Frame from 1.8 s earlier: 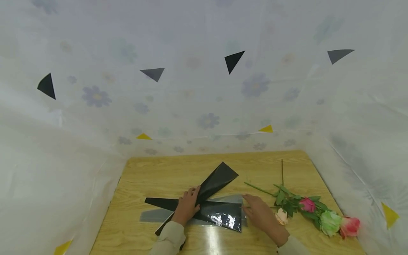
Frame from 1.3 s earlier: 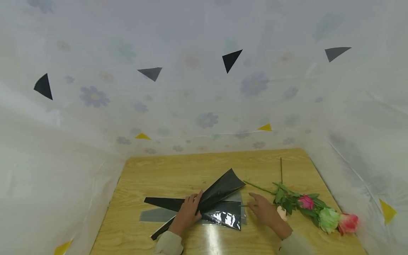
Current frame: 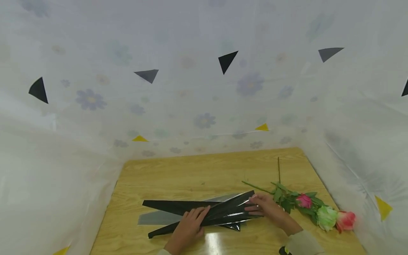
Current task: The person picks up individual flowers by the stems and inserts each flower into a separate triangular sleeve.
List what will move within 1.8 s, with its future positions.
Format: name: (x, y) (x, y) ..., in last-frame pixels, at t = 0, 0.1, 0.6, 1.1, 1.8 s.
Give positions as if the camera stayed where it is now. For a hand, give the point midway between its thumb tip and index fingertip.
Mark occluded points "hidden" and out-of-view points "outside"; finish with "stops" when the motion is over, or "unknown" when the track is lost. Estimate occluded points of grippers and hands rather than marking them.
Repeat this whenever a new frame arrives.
black triangular flower sleeve: (214, 215) (214, 216) (218, 222) (220, 223) (232, 225)
left hand: (209, 217) (210, 218) (215, 221) (203, 223) (189, 226)
right hand: (252, 200) (250, 202) (246, 213) (255, 215) (268, 214)

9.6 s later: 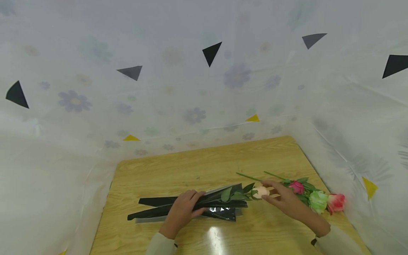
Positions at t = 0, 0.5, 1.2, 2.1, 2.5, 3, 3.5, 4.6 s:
black triangular flower sleeve: (204, 201) (207, 202) (210, 201) (217, 206) (212, 203) (225, 206) (227, 207) (235, 205)
peach rose: (255, 193) (249, 194) (240, 197) (237, 205) (232, 200) hidden hidden hidden
left hand: (208, 202) (211, 202) (216, 201) (222, 206) (218, 203) (230, 207) (223, 209) (192, 218)
right hand: (263, 189) (257, 191) (251, 193) (248, 201) (254, 184) (233, 207) (240, 209) (266, 201)

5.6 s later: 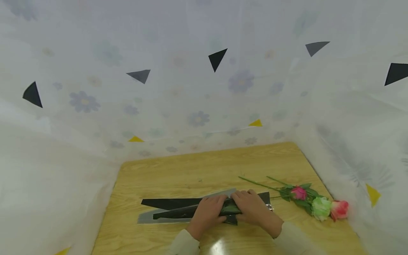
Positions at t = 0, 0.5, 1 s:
left hand: (229, 208) (217, 207) (197, 207)
right hand: (234, 207) (242, 204) (259, 200)

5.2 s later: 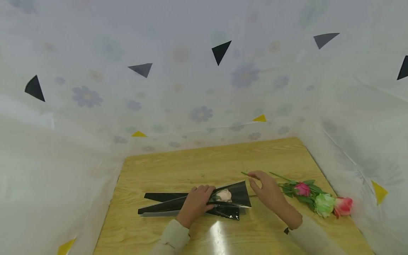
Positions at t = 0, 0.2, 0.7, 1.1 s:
black triangular flower sleeve: hidden (217, 200) (227, 203) (236, 198)

